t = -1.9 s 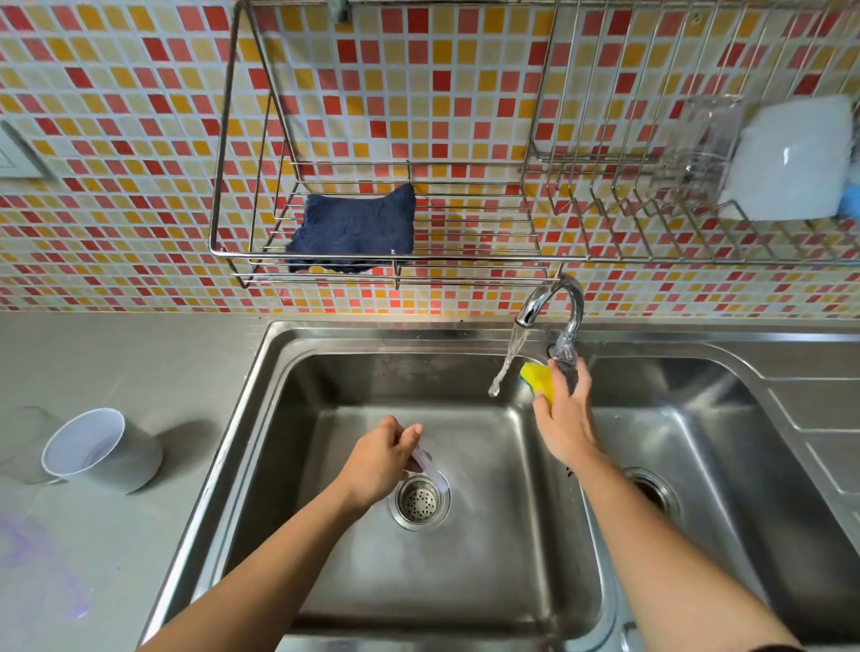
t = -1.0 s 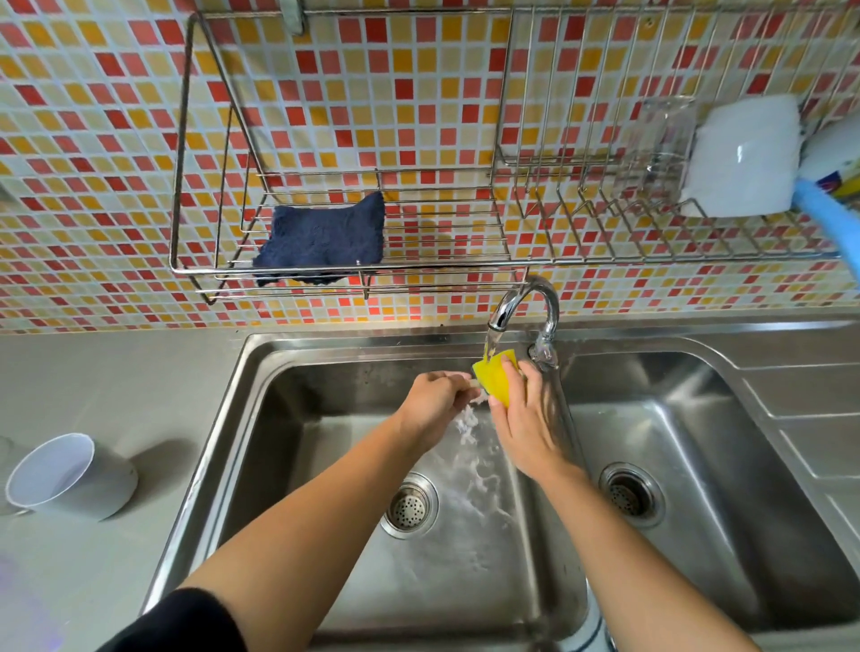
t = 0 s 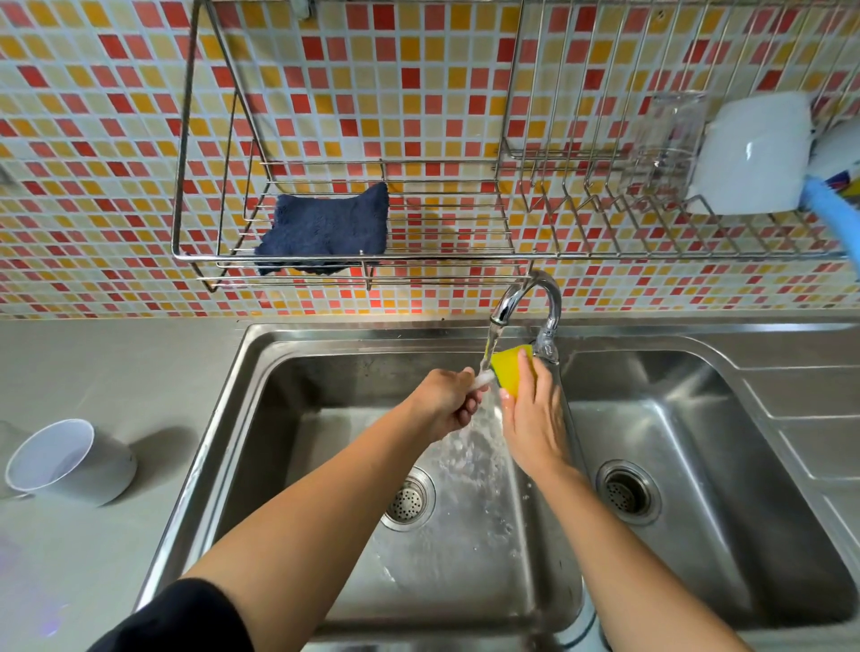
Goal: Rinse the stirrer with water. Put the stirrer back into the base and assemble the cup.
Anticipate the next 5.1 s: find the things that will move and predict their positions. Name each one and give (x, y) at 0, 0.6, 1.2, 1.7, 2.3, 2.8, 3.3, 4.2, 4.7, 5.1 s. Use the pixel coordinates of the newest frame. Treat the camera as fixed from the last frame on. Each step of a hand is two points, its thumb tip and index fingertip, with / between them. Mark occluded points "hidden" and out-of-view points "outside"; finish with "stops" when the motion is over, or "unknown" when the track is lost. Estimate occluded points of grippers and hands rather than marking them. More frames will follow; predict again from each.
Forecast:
small white stirrer: (481, 380) (486, 376) (479, 374) (486, 385) (497, 355) (451, 392) (426, 407) (352, 410) (301, 426) (119, 416)
yellow sponge: (511, 367) (517, 362) (500, 366) (512, 381) (522, 376) (516, 395) (471, 420) (420, 132) (425, 192) (427, 225)
left hand: (468, 369)/(487, 391) (476, 366)/(491, 391) (479, 381)/(485, 387) (483, 375)/(487, 371) (504, 351)/(489, 360) (455, 399)/(446, 412) (436, 413)/(418, 405) (369, 415)/(343, 431) (322, 427)/(301, 438) (113, 396)/(130, 408)
right hand: (502, 392)/(519, 352) (508, 387)/(524, 347) (502, 386)/(520, 346) (507, 396)/(526, 354) (524, 393)/(534, 348) (509, 404)/(507, 378) (475, 405)/(481, 422) (399, 162)/(419, 100) (365, 170)/(386, 155) (228, 475)/(227, 469)

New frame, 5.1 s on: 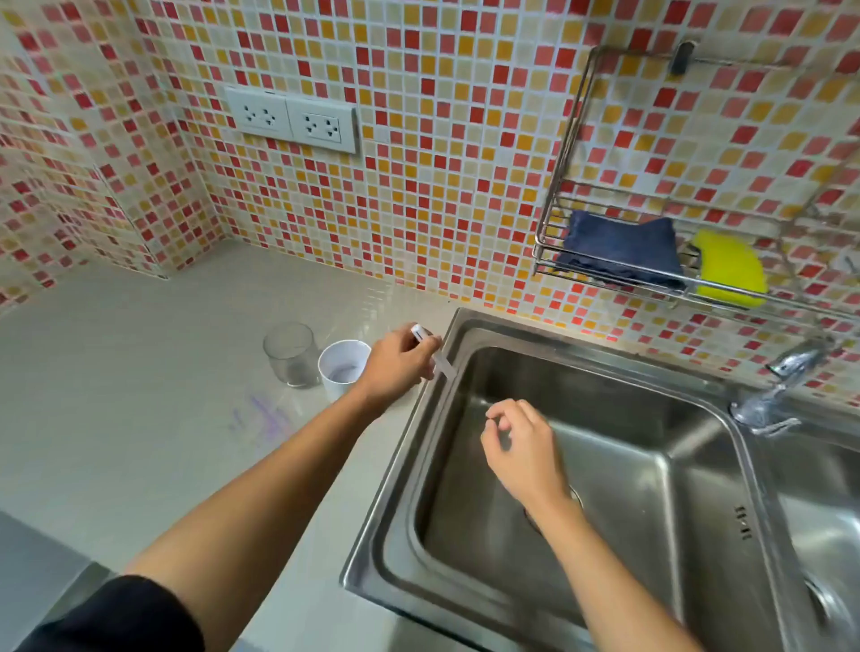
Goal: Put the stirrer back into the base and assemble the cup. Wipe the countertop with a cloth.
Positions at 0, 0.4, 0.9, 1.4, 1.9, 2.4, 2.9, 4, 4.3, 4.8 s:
small white stirrer: (431, 350) (344, 351) (347, 368) (346, 369) (378, 373) (338, 361) hidden hidden hidden hidden
white cup-shaped mixer base: (344, 370) (351, 379) (355, 377) (352, 376) (385, 380) (376, 370) (343, 349) (345, 370) stops
clear cup: (293, 355) (293, 355) (293, 355) (293, 355) (338, 367) (348, 376) (338, 392) (342, 399) (349, 407) (349, 407)
left hand: (435, 333)/(437, 346) (353, 338)/(342, 342) (347, 364)/(356, 354) (304, 329)/(315, 300) (327, 388)/(340, 334) (340, 398)/(347, 346) (336, 391)/(337, 351) (329, 408)/(342, 365) (312, 364)/(330, 324) (547, 201)/(563, 181)
right hand: (493, 423)/(488, 419) (327, 405)/(378, 358) (324, 391)/(365, 352) (321, 398)/(364, 359) (354, 407)/(392, 371) (364, 399)/(379, 325) (314, 354)/(353, 309) (315, 383)/(355, 347) (333, 365)/(376, 328) (651, 240)/(671, 227)

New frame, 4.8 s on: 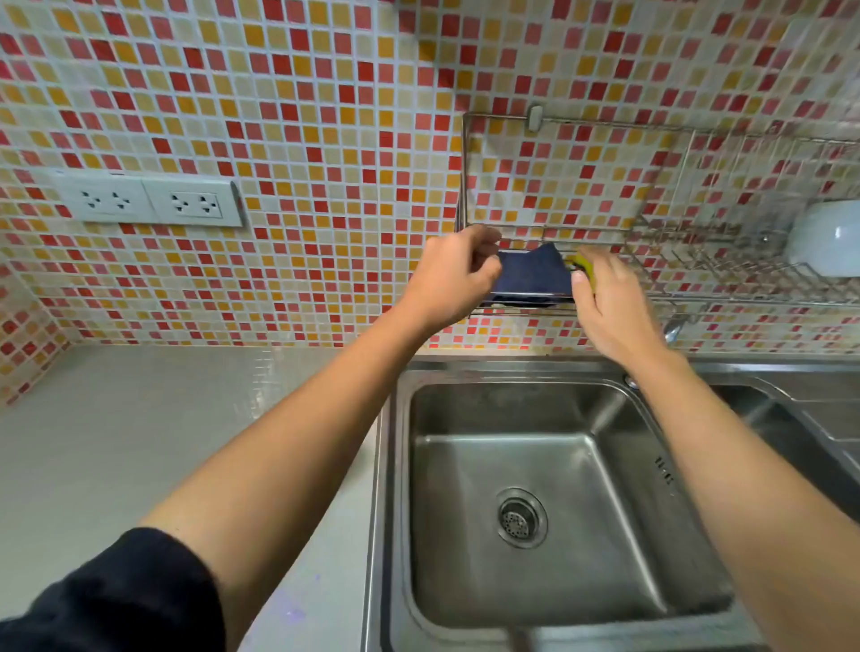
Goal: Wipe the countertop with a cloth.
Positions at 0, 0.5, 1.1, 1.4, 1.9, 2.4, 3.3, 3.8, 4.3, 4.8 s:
dark blue cloth: (529, 274) (545, 270) (552, 258) (594, 206) (431, 312) outside (64, 555) (161, 546) (154, 542) (152, 570)
left hand: (495, 254)/(499, 234) (525, 261)/(494, 260) (542, 231)/(528, 223) (572, 197)/(569, 172) (377, 289)/(390, 245) outside/(103, 583) (114, 554)/(120, 514) (166, 557)/(191, 512) (178, 568)/(194, 530) (164, 583)/(173, 550)
right hand: (578, 270)/(581, 253) (601, 282)/(608, 253) (597, 279)/(606, 252) (651, 191)/(615, 221) (453, 320)/(455, 269) outside/(162, 577) (280, 618)/(350, 539) (280, 628)/(352, 538) stops

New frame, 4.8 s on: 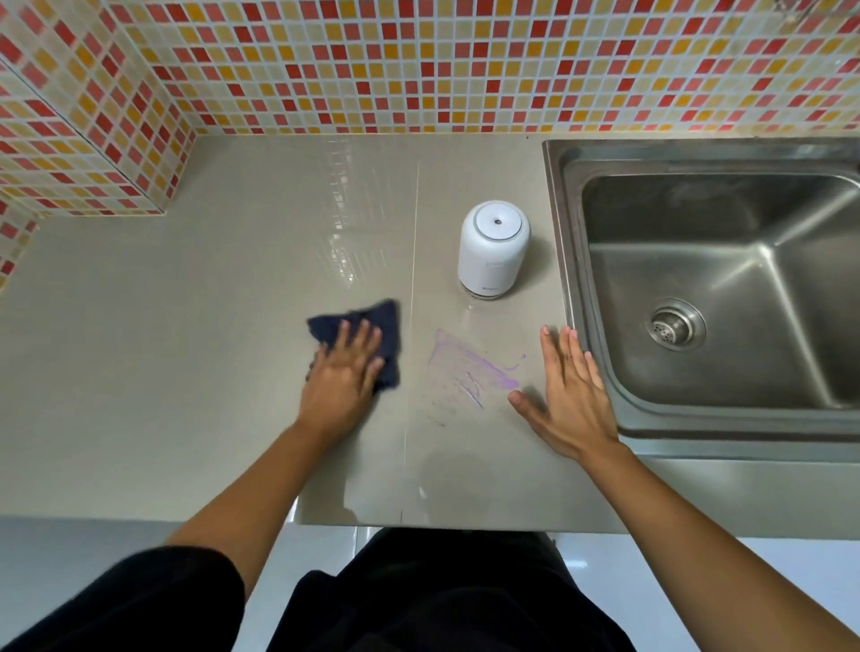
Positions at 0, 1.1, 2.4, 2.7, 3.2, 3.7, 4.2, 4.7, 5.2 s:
white cup-shaped mixer base: (493, 247) (493, 247) (493, 247) (493, 247) (500, 236) (553, 179) (577, 178) (559, 189) (535, 173)
dark blue cloth: (357, 347) (355, 444) (294, 408) (335, 323) (212, 335) (380, 291) (522, 352) (511, 429) (489, 315)
left hand: (375, 356)/(366, 333) (353, 466)/(353, 432) (302, 424)/(302, 398) (354, 347)/(348, 330) (236, 337)/(227, 318) (390, 289)/(389, 276) (523, 364)/(526, 353) (512, 453)/(525, 432) (512, 333)/(518, 304)
right hand: (512, 391)/(552, 327) (511, 390)/(557, 329) (531, 365)/(568, 326) (484, 309)/(533, 254) (467, 274)/(511, 224) (515, 223)/(567, 168) (538, 223)/(593, 170) (524, 234)/(575, 177) (502, 218)/(547, 164)

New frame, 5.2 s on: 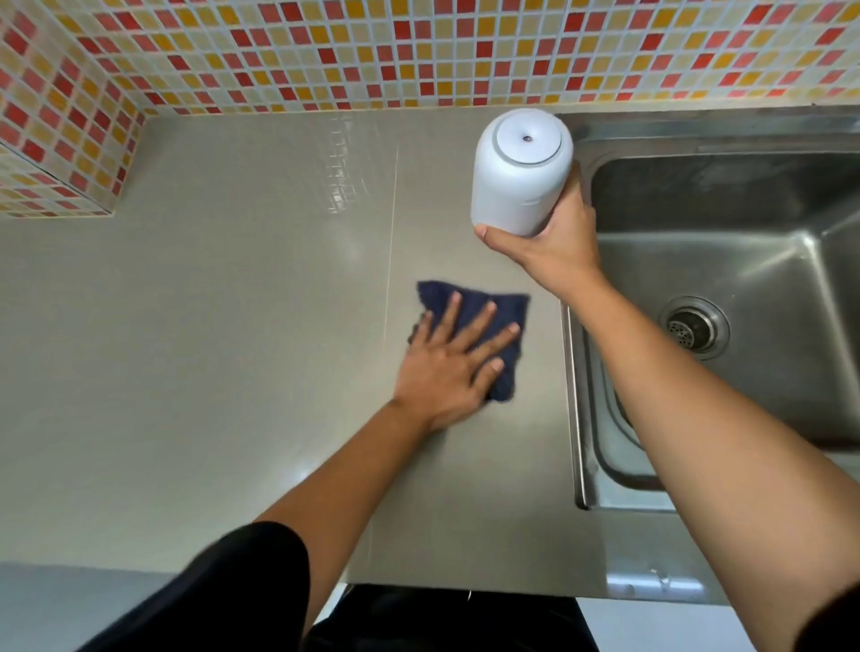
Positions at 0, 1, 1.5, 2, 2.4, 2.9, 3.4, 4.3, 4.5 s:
white cup-shaped mixer base: (521, 172) (452, 192) (447, 215) stops
dark blue cloth: (470, 336) (351, 417) (357, 299) (277, 403) (447, 505) (223, 404) (491, 501) outside outside
left hand: (495, 360)/(505, 322) (342, 449)/(373, 416) (375, 328)/(380, 295) (308, 421)/(310, 365) (475, 544)/(490, 498) (268, 413)/(263, 378) (531, 531)/(531, 490) outside outside
right hand: (481, 229)/(539, 157) (423, 246)/(471, 182) (442, 296)/(506, 233) (534, 426)/(575, 378) (556, 425)/(576, 375) (554, 425)/(577, 375) (625, 403)/(618, 371) outside outside

